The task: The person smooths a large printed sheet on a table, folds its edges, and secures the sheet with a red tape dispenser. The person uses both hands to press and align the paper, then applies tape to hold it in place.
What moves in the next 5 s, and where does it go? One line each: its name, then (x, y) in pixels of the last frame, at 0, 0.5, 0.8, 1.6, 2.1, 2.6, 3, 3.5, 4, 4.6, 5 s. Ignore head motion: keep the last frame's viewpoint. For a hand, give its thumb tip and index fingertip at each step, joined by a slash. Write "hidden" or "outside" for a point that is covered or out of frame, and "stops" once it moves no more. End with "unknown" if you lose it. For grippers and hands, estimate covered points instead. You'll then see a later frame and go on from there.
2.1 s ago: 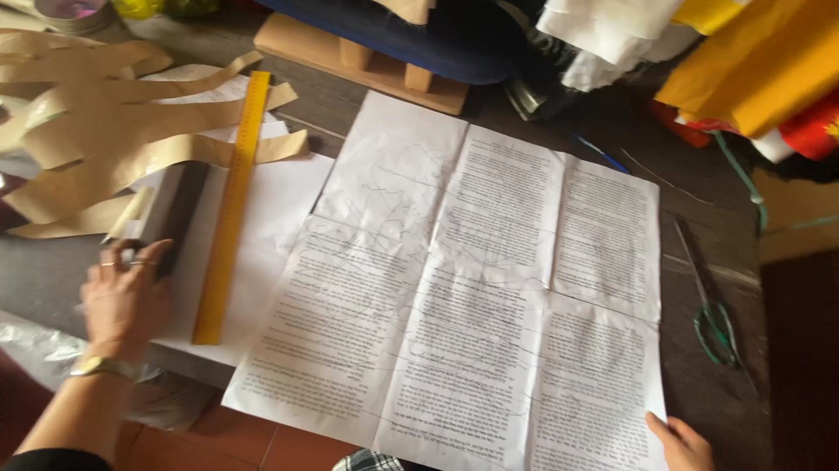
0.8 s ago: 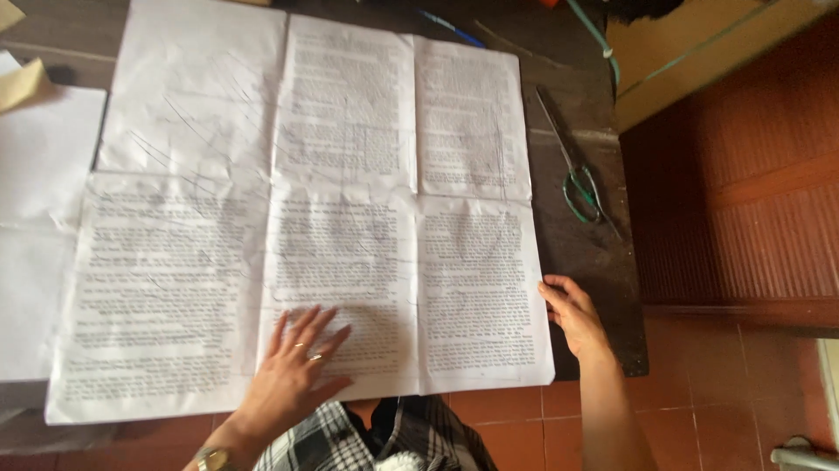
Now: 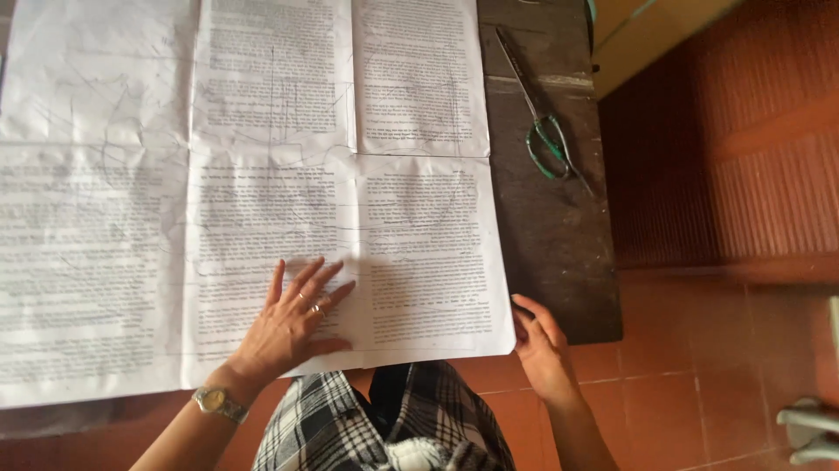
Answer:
large printed paper sheet: (256, 170) (244, 173) (255, 172) (265, 172) (262, 173) (256, 177) (263, 172) (275, 158) (261, 170) (273, 175) (275, 178)
left hand: (352, 345)/(353, 282) (313, 323)/(328, 263) (352, 338)/(374, 280) (348, 343)/(367, 274) (354, 343)/(373, 274) (352, 344)/(371, 276) (349, 344)/(369, 275) (363, 329)/(377, 268) (369, 339)/(378, 277) (396, 345)/(402, 291) (419, 360)/(434, 292)
right hand: (533, 320)/(517, 298) (478, 348)/(489, 316) (467, 344)/(478, 319) (502, 335)/(504, 311) (477, 324)/(480, 302) (479, 325)/(481, 304) (493, 317)/(495, 301) (569, 173)/(579, 148) (501, 282)/(519, 270) (513, 340)/(482, 315) (452, 330)/(427, 307)

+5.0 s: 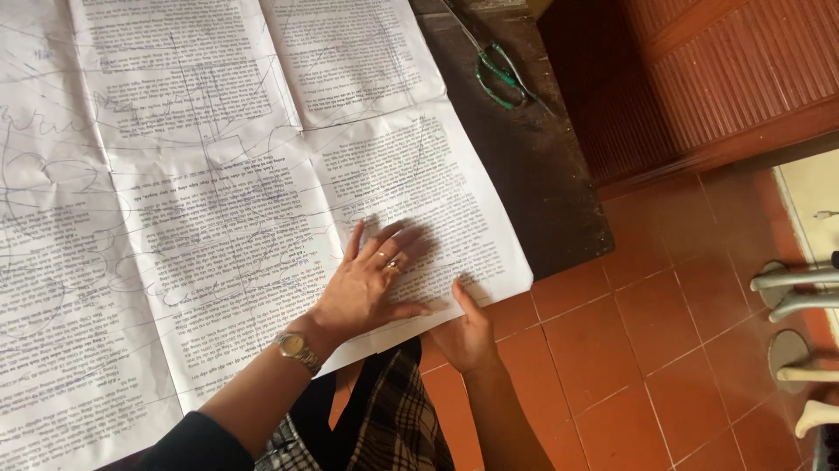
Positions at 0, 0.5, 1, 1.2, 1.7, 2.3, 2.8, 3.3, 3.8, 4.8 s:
large printed paper sheet: (223, 170) (218, 159) (221, 157) (221, 153) (233, 155) (246, 158) (240, 159) (233, 160) (237, 169) (214, 172)
left hand: (434, 318)/(430, 246) (443, 292)/(432, 247) (449, 272)/(440, 250) (440, 274)/(433, 255) (440, 263)/(433, 261) (442, 256)/(435, 259) (444, 254)/(434, 262) (442, 253)/(431, 262) (376, 296)/(354, 241) (276, 342)/(275, 335)
right hand: (457, 281)/(426, 266) (461, 302)/(457, 276) (461, 281)/(464, 264) (475, 277)/(475, 256) (481, 257)/(481, 241) (465, 264)/(468, 250) (467, 261)/(470, 250) (462, 258)/(463, 252) (458, 256)/(461, 257) (466, 244)/(467, 245)

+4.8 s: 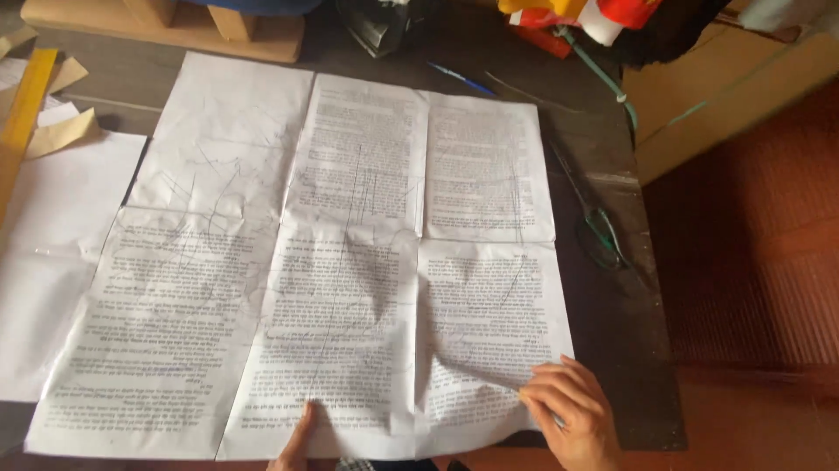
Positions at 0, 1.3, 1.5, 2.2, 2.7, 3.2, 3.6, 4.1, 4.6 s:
large printed paper sheet: (338, 249) (340, 248) (342, 247) (341, 242) (348, 247) (359, 244) (362, 244) (362, 243) (346, 246)
right hand: (525, 393)/(526, 394) (528, 396)/(526, 392) (525, 398)/(526, 395) (524, 395)/(521, 394) (528, 393)/(528, 395) (530, 391)/(526, 392) (526, 390)/(524, 392) (482, 377)/(485, 380) (481, 380)/(481, 384)

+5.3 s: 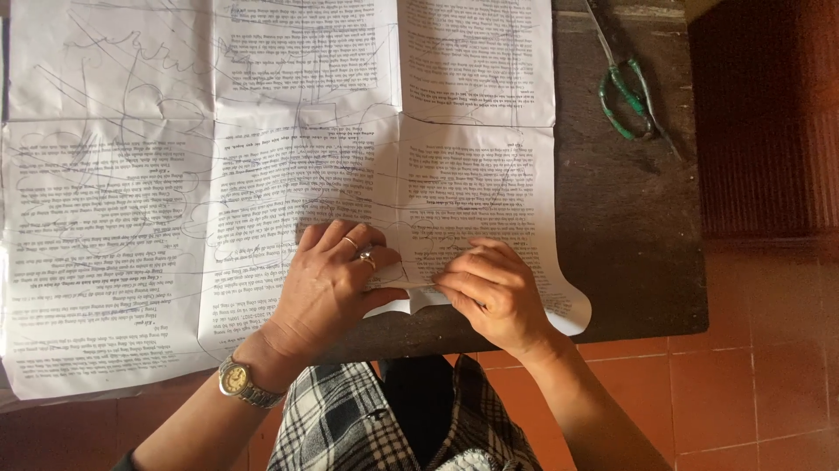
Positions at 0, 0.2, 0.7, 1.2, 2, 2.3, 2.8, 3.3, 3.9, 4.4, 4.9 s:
left hand: (404, 293)/(389, 265) (402, 290)/(386, 271) (397, 288)/(388, 264) (387, 315)/(382, 243) (305, 404)/(309, 396) (351, 386)/(383, 372) (398, 361)/(427, 302) (414, 365)/(444, 325) (408, 367)/(431, 344) (383, 292)/(381, 259) (395, 283)/(377, 268)
right hand: (438, 281)/(441, 288) (436, 281)/(439, 286) (412, 283)/(417, 280) (435, 307)/(437, 255) (424, 309)/(428, 263) (424, 309)/(429, 261) (424, 310)/(423, 276) (425, 299)/(422, 271) (419, 282)/(420, 280) (421, 275)/(424, 275) (418, 271)/(416, 274)

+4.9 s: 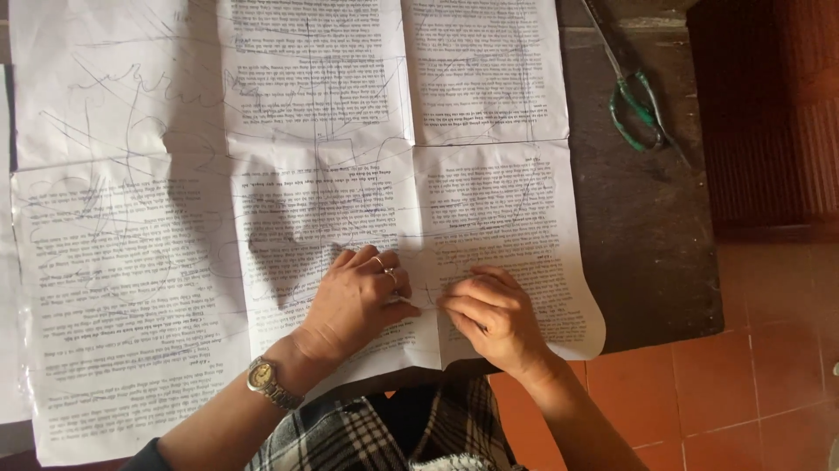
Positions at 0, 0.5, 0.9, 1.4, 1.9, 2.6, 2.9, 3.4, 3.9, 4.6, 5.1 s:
large printed paper sheet: (312, 170) (316, 177) (316, 175) (325, 160) (324, 164) (316, 167) (323, 173) (320, 186) (322, 181) (324, 183) (320, 167)
left hand: (419, 310)/(401, 297) (414, 312)/(393, 302) (400, 315)/(382, 301) (385, 307)/(374, 288) (364, 314)/(354, 276) (295, 432)/(289, 433) (278, 414)/(276, 417) (372, 400)/(371, 334) (434, 361)/(405, 339) (394, 347)/(420, 313) (381, 308)/(371, 286)
right hand: (444, 302)/(442, 306) (432, 303)/(433, 310) (429, 303)/(433, 316) (407, 305)/(413, 298) (403, 321)/(409, 280) (405, 325)/(405, 287) (405, 323)/(403, 286) (416, 324)/(414, 285) (412, 314)/(408, 288) (418, 305)/(416, 302) (411, 299)/(411, 300)

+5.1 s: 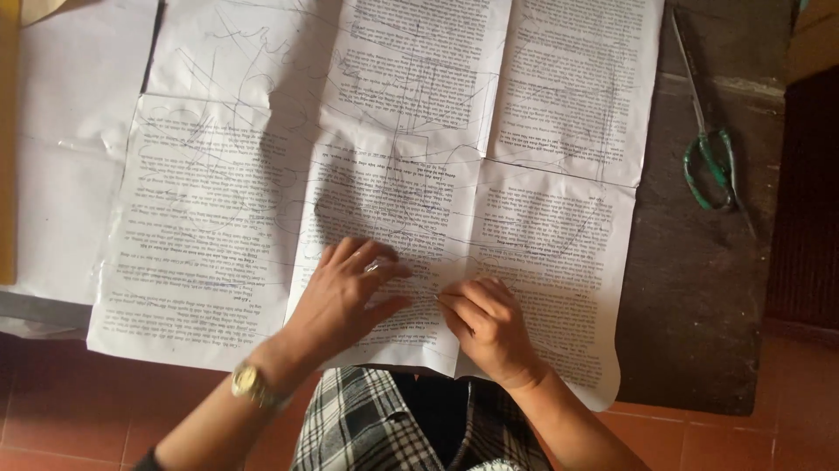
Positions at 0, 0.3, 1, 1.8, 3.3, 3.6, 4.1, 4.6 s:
large printed paper sheet: (391, 157) (389, 154) (392, 152) (395, 151) (431, 163) (425, 166) (414, 166) (413, 167)
left hand: (408, 302)/(405, 278) (413, 292)/(400, 277) (403, 300)/(395, 272) (418, 287)/(409, 280) (522, 327)/(517, 324) (522, 317)/(508, 315) (539, 322)/(517, 320) (534, 319)/(516, 319)
right hand: (439, 300)/(439, 302) (437, 295)/(437, 300) (441, 295)/(440, 302) (442, 291)/(444, 298) (594, 369)/(604, 351) (600, 343)/(610, 348) (593, 329)/(603, 335) (595, 329)/(599, 331)

